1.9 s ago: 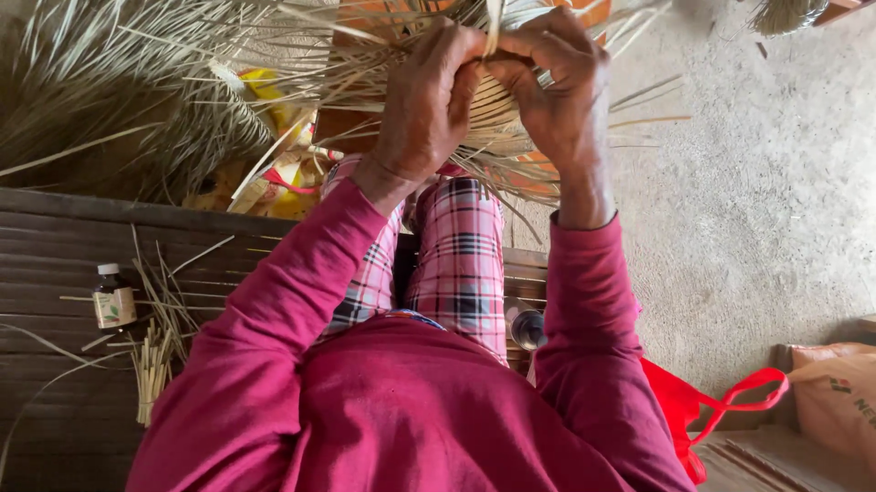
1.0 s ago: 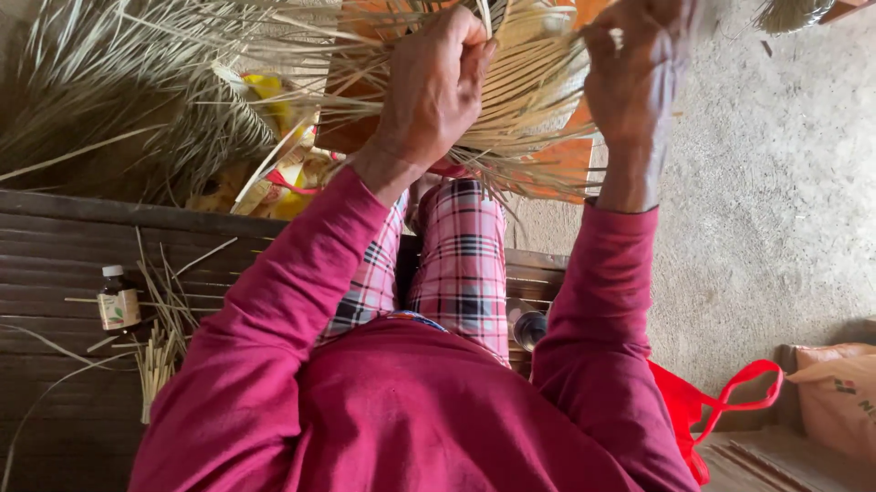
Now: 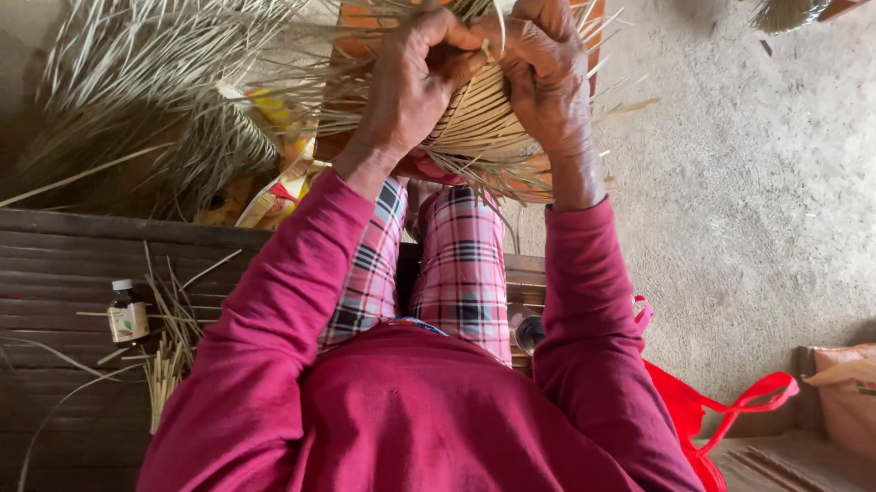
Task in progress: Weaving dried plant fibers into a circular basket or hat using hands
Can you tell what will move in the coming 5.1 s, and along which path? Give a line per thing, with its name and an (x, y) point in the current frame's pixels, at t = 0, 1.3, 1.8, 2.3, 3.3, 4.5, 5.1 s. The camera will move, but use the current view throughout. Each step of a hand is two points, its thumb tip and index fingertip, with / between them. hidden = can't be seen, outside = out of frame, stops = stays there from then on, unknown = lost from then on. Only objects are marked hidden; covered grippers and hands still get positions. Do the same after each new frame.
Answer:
partly woven straw basket: (486, 85) (500, 79) (474, 73) (464, 83) (485, 78) (485, 76) (497, 67)
left hand: (484, 59)/(475, 51) (487, 41)/(461, 31) (428, 18)/outside outside (439, 60)/(415, 76) (445, 65)/(445, 75) (450, 64)/(449, 82)
right hand: (498, 34)/(479, 18) (534, 28)/(514, 25) (516, 23)/(501, 16) (522, 34)/(526, 27) (502, 37)/(505, 32) (504, 35)/(503, 35) (504, 32)/(511, 34)

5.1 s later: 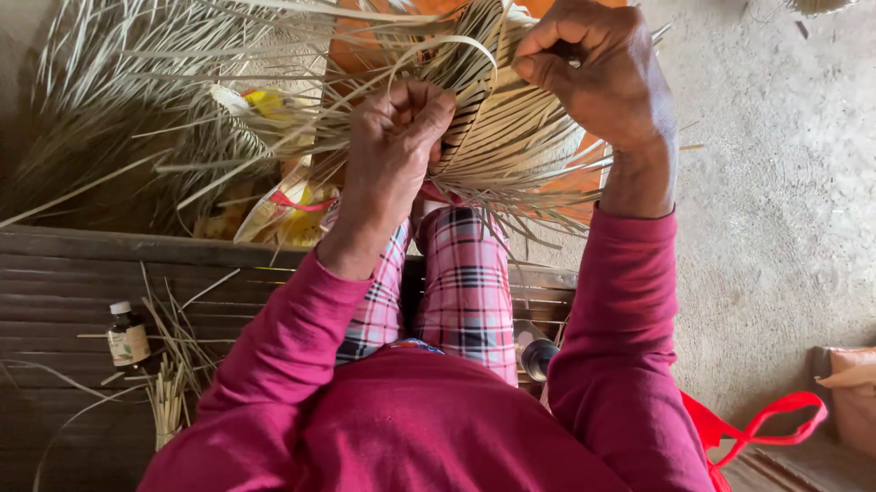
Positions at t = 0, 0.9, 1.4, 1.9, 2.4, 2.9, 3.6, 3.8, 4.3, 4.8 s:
partly woven straw basket: (504, 102) (509, 103) (509, 106) (509, 104) (498, 153) (495, 116) (477, 107) (473, 106) (488, 99) (473, 122)
left hand: (449, 103)/(449, 122) (484, 77)/(476, 86) (478, 91)/(483, 88) (486, 93)/(483, 90) (552, 79)/(586, 59) (474, 83)/(480, 38) (452, 84)/(458, 76) (447, 90)/(447, 73) (430, 102)/(444, 82) (445, 95)/(444, 75)
right hand: (512, 59)/(520, 62) (574, 48)/(567, 46) (602, 34)/(603, 27) (691, 20)/(703, 26) (672, 116)/(670, 71) (546, 76)/(550, 91) (449, 126)/(501, 45) (474, 83)/(510, 13) outside (446, 139)/(484, 54)

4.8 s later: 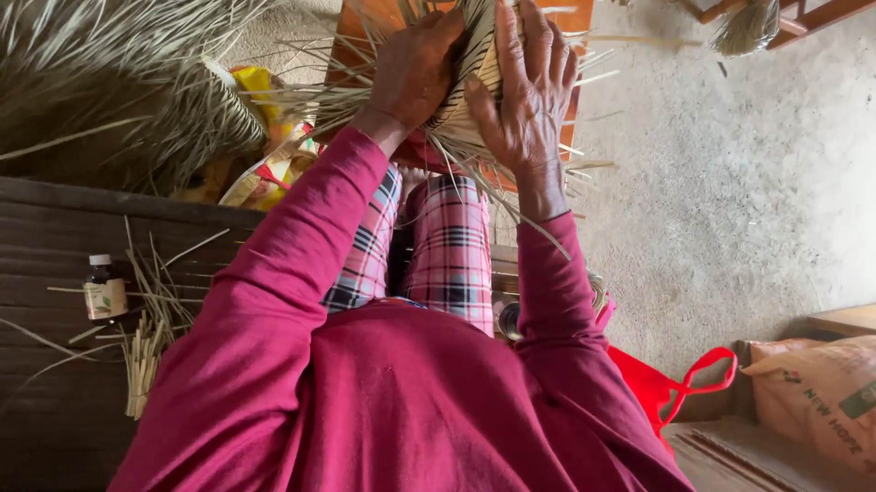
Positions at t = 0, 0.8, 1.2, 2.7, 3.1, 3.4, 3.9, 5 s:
partly woven straw basket: (486, 71) (509, 85) (512, 91) (518, 80) (507, 98) (510, 82) (508, 79) (504, 74)
left hand: (459, 51)/(462, 31) (303, 78)/(289, 91) (461, 167)/(491, 43) (481, 181)/(485, 122) (456, 129)/(468, 77) (462, 115)/(457, 76) (447, 121)/(475, 118) (455, 120)/(460, 103)
right hand: (468, 76)/(504, 5) (541, 143)/(644, 87) (471, 160)/(472, 149) (485, 179)/(487, 165) (563, 89)/(568, 51) (493, 123)/(509, 107) (476, 145)/(477, 143) (451, 96)/(455, 98)

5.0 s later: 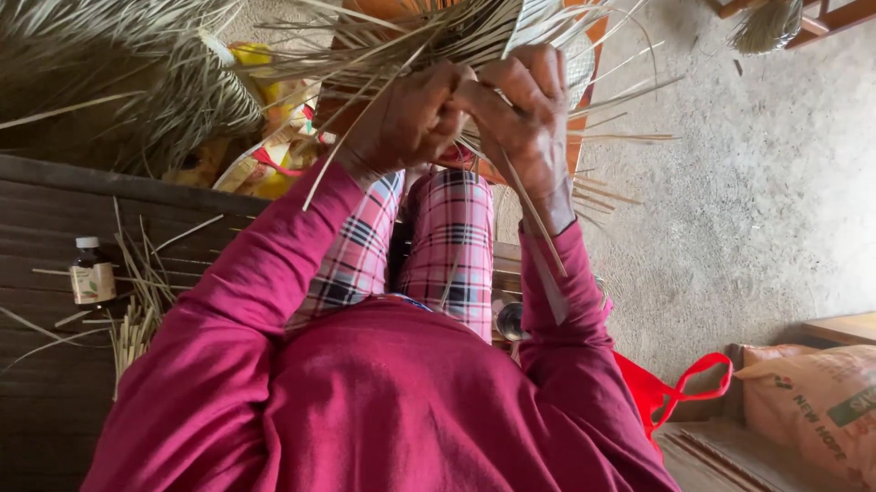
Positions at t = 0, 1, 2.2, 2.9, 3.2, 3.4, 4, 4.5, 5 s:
partly woven straw basket: (517, 61) (521, 59) (513, 55) (535, 56) (524, 57) (521, 59) (537, 62) (544, 59) (528, 61)
left hand: (461, 109)/(467, 91) (468, 91)/(479, 85) (465, 89)/(487, 69) (482, 74)/(491, 68) (486, 77)/(492, 83) (486, 76)/(489, 85) (492, 72)/(504, 55) (501, 68)/(500, 60) (486, 68)/(499, 69)
right hand: (459, 83)/(463, 85) (490, 93)/(500, 87) (488, 63)/(513, 63) (494, 79)/(504, 89) (502, 86)/(502, 89) (526, 43)/(533, 46) (580, 41)/(581, 26) (516, 67)/(522, 65) (541, 39)/(535, 43)

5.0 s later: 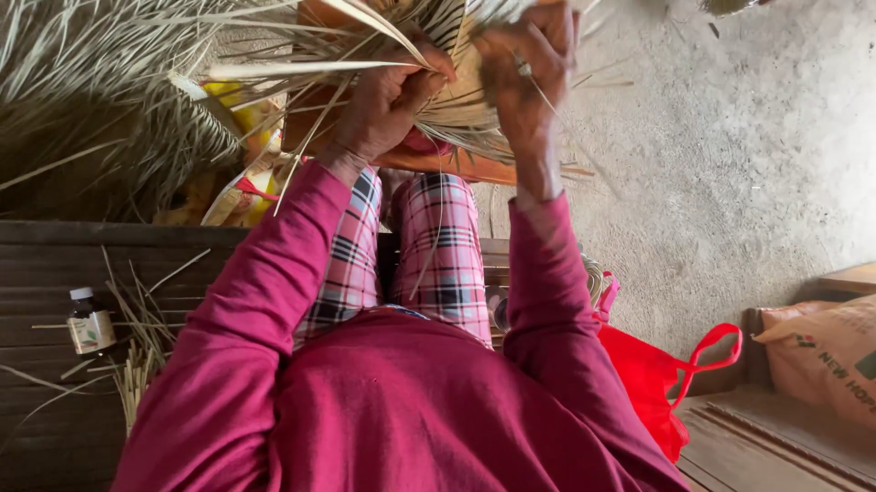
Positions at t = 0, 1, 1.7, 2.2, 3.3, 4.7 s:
left hand: (439, 77)/(451, 76) (447, 63)/(439, 47) (433, 63)/(458, 67) (448, 61)/(458, 32) (441, 55)/(461, 16) (459, 35)/(467, 21)
right hand: (488, 41)/(481, 47) (509, 30)/outside (482, 70)/(483, 69) (492, 42)/(499, 27) (506, 14)/(515, 17) (522, 17)/outside

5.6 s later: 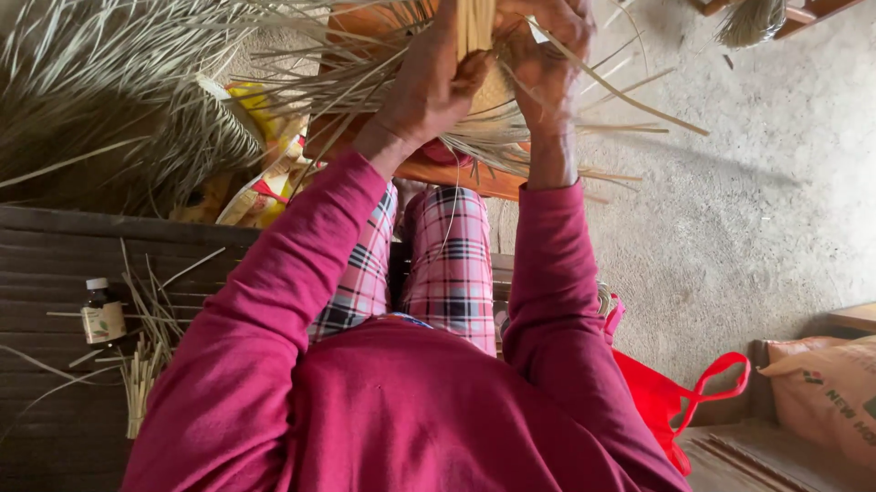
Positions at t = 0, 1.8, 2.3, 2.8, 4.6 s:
left hand: (483, 54)/(485, 10) (510, 45)/(502, 26) (493, 34)/(498, 19) (497, 34)/outside (497, 8)/outside

